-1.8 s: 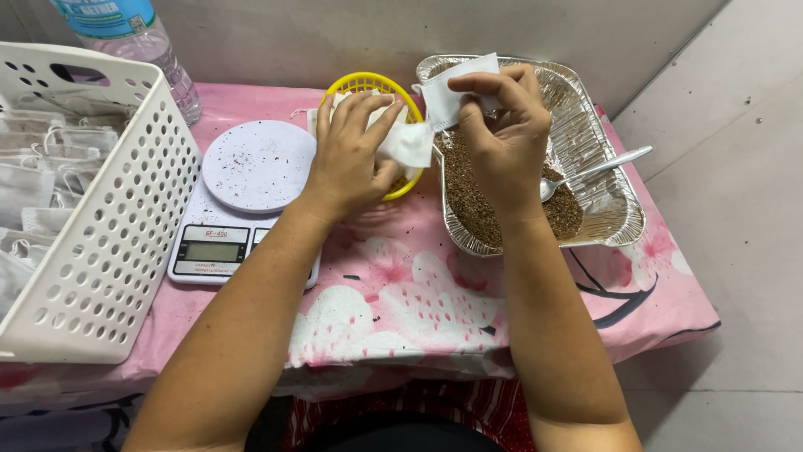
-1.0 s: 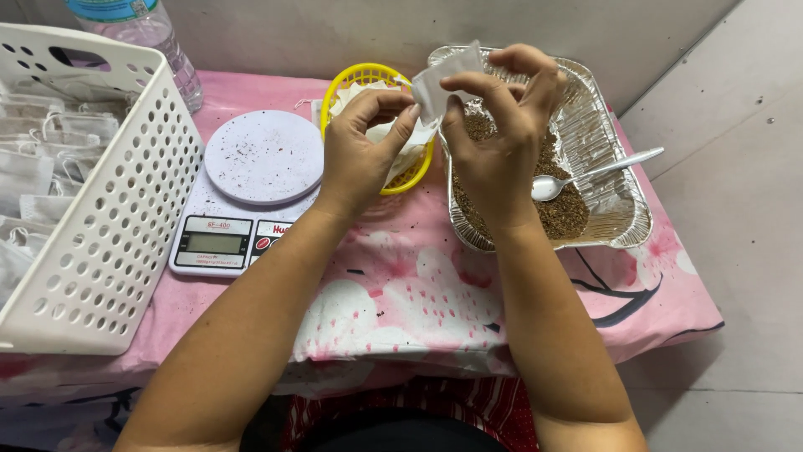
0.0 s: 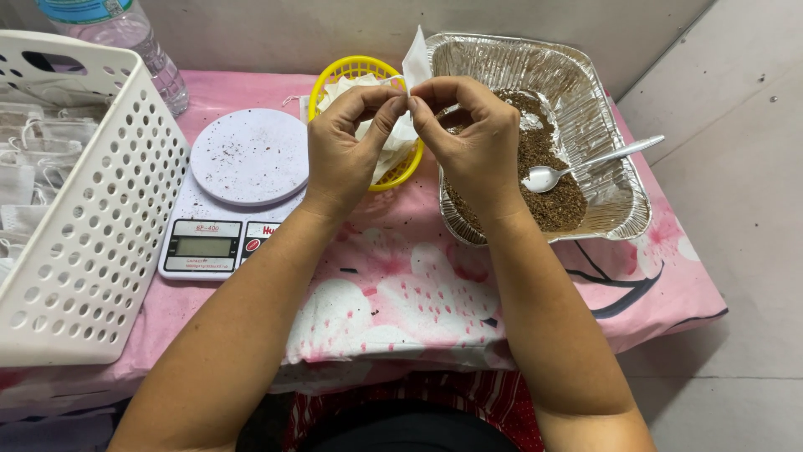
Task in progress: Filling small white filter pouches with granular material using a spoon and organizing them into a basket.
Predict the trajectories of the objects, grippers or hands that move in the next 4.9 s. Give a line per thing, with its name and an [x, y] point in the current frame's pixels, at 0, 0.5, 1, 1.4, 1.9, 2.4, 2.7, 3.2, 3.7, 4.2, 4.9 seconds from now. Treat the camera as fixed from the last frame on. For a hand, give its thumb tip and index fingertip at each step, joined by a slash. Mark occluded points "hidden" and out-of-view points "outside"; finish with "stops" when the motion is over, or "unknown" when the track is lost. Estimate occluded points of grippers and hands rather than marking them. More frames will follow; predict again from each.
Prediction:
white filter pouch: [417, 63] [406, 72] [395, 83] [407, 84] [398, 93] [396, 95] [396, 92] [394, 83] [394, 90] [418, 102] [413, 107]
left hand: [401, 104]/[402, 99] [402, 105]/[405, 103] [403, 109]/[401, 111] [393, 108]/[390, 109] [394, 111]/[389, 115] [402, 111]/[396, 111] [402, 108]/[398, 110] [397, 111]/[392, 109] [398, 117]/[396, 118] [408, 109]/[406, 93] [406, 106]/[402, 106]
right hand: [411, 102]/[415, 97] [414, 102]/[415, 102] [413, 107]/[415, 107] [420, 101]/[422, 110] [415, 108]/[408, 109] [406, 106]/[409, 103] [404, 102]/[409, 102] [411, 105]/[423, 102] [408, 120]/[415, 117] [427, 126]/[434, 134] [449, 117]/[430, 107]

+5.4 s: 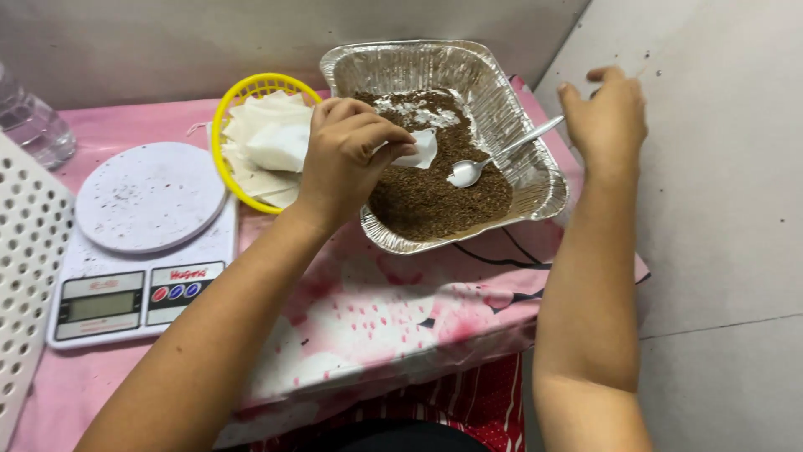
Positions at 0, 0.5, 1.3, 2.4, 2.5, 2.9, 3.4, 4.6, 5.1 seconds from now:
white filter pouch: [417, 148] [400, 151] [399, 153] stops
metal spoon: [504, 152] [515, 139] [509, 126] [531, 112] [535, 109] [510, 67] [505, 93] [496, 97] [505, 110]
left hand: [418, 146]/[408, 140] [401, 149]/[393, 144] [397, 152]/[391, 145] stops
right hand: [564, 83]/[591, 78] [529, 92]/[535, 91] [537, 85]/[523, 100] [585, 71]/[563, 84] [596, 65]/[572, 81] [572, 12]/[552, 32] [570, 40]/[546, 59] [560, 41]/[534, 63] [546, 53]/[529, 73]

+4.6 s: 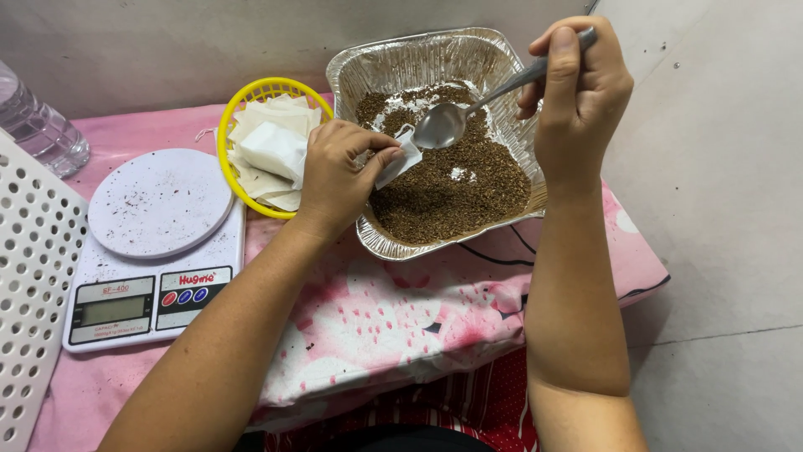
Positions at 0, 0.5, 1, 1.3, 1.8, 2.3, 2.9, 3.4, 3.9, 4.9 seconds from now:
metal spoon: [498, 92] [512, 105] [488, 118] [497, 113] [511, 97] [503, 90] [505, 87] [489, 117] [496, 111] [497, 91]
right hand: [567, 30]/[541, 55] [555, 44]/[538, 65] [517, 69]/[501, 89] [535, 60]/[517, 78] [569, 45]/[544, 64] [565, 31]/[537, 58] [580, 45]/[546, 58] [518, 62]/[504, 85] [546, 55]/[523, 76] [570, 37]/[538, 59]

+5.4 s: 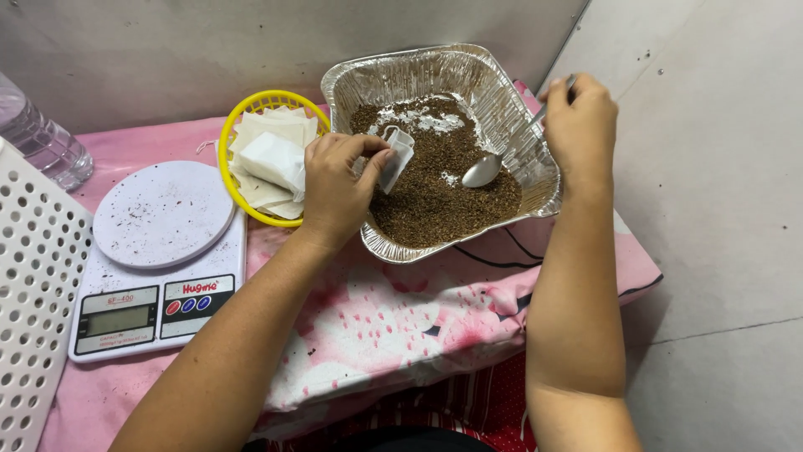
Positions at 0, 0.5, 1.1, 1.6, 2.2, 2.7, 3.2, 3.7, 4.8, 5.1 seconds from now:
white filter pouch: [394, 158] [394, 156] [415, 128] [403, 132] [392, 134] [400, 135] [414, 147] [414, 159] [402, 159] [395, 157]
metal spoon: [518, 137] [511, 155] stops
left hand: [391, 154]/[386, 152] [388, 149]/[385, 148] [395, 144]/[372, 109] [402, 160]/[396, 155] [392, 149]/[385, 147] [398, 153]/[386, 139] [406, 166]/[399, 152] [402, 158]/[393, 146] [399, 155]/[390, 127] [382, 144]/[385, 139]
right hand: [560, 81]/[542, 101] [528, 84]/[533, 69] [423, 137]/[431, 136] [410, 158]/[405, 128] [405, 165]/[403, 152] [398, 162]/[406, 163] [411, 138]/[415, 138] [406, 141]/[406, 140] [412, 140]/[426, 143] [419, 142]/[418, 92]

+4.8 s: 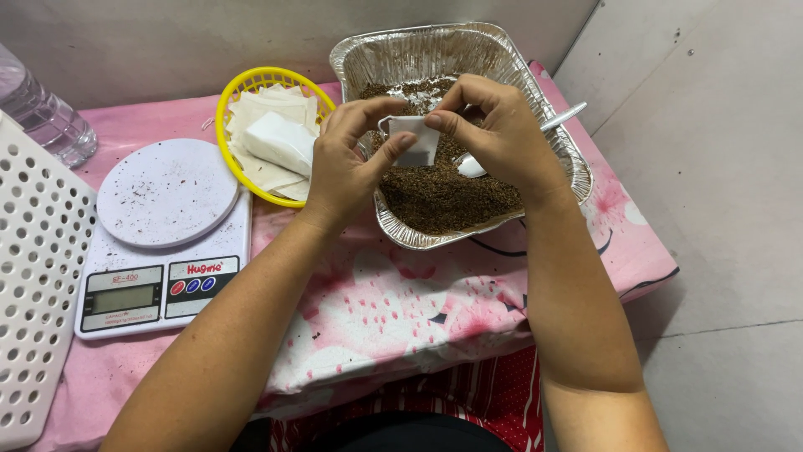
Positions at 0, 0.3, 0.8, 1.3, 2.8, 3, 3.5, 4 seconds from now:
white filter pouch: [413, 139] [405, 138] [399, 134] [403, 139] outside outside outside outside
left hand: [410, 135]/[401, 105] [392, 123]/[396, 118] [387, 122]/[390, 106] [394, 125]/[397, 116] outside outside outside outside
right hand: [424, 119]/[438, 124] [432, 122]/[433, 67] [436, 141]/[440, 25] [409, 136]/[425, 128] outside outside outside outside

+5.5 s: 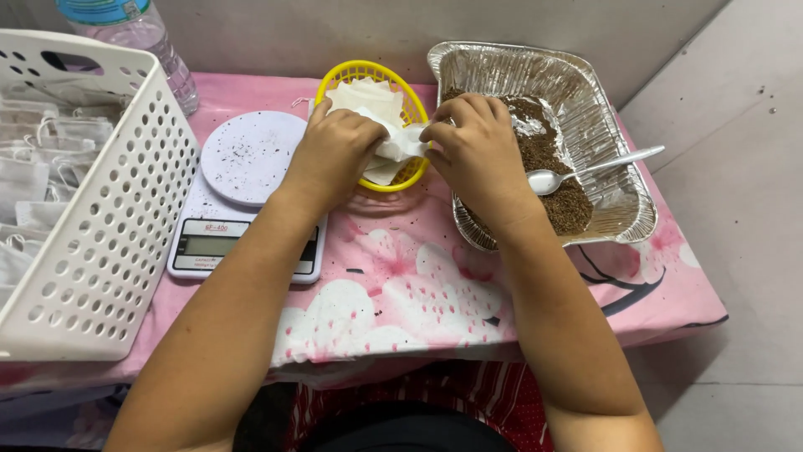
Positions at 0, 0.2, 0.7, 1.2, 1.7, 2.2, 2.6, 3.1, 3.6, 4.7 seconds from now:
white filter pouch: [408, 139] [409, 138] [451, 108] [429, 120] [425, 93] [463, 135] [472, 148] [470, 147] [437, 132] [438, 131]
stack of empty white filter pouches: [386, 142] [391, 142] [408, 154] [405, 143] stops
left hand: [377, 141]/[382, 137] [382, 136]/[385, 134] [391, 155]/[397, 148] [408, 121]/[396, 117] [406, 117]/[394, 118] [437, 148]/[424, 152] [447, 162]/[439, 159] [450, 163]/[441, 159] [440, 144]/[431, 145] [440, 140]/[438, 135]
right hand: [432, 155]/[430, 140] [432, 149]/[432, 144] [479, 92]/[483, 97] [460, 109]/[464, 109] [417, 127]/[415, 117] [668, 230]/[752, 213] [594, 200]/[623, 182] [514, 150]/[507, 138] [445, 144]/[441, 135] [442, 143]/[441, 135]

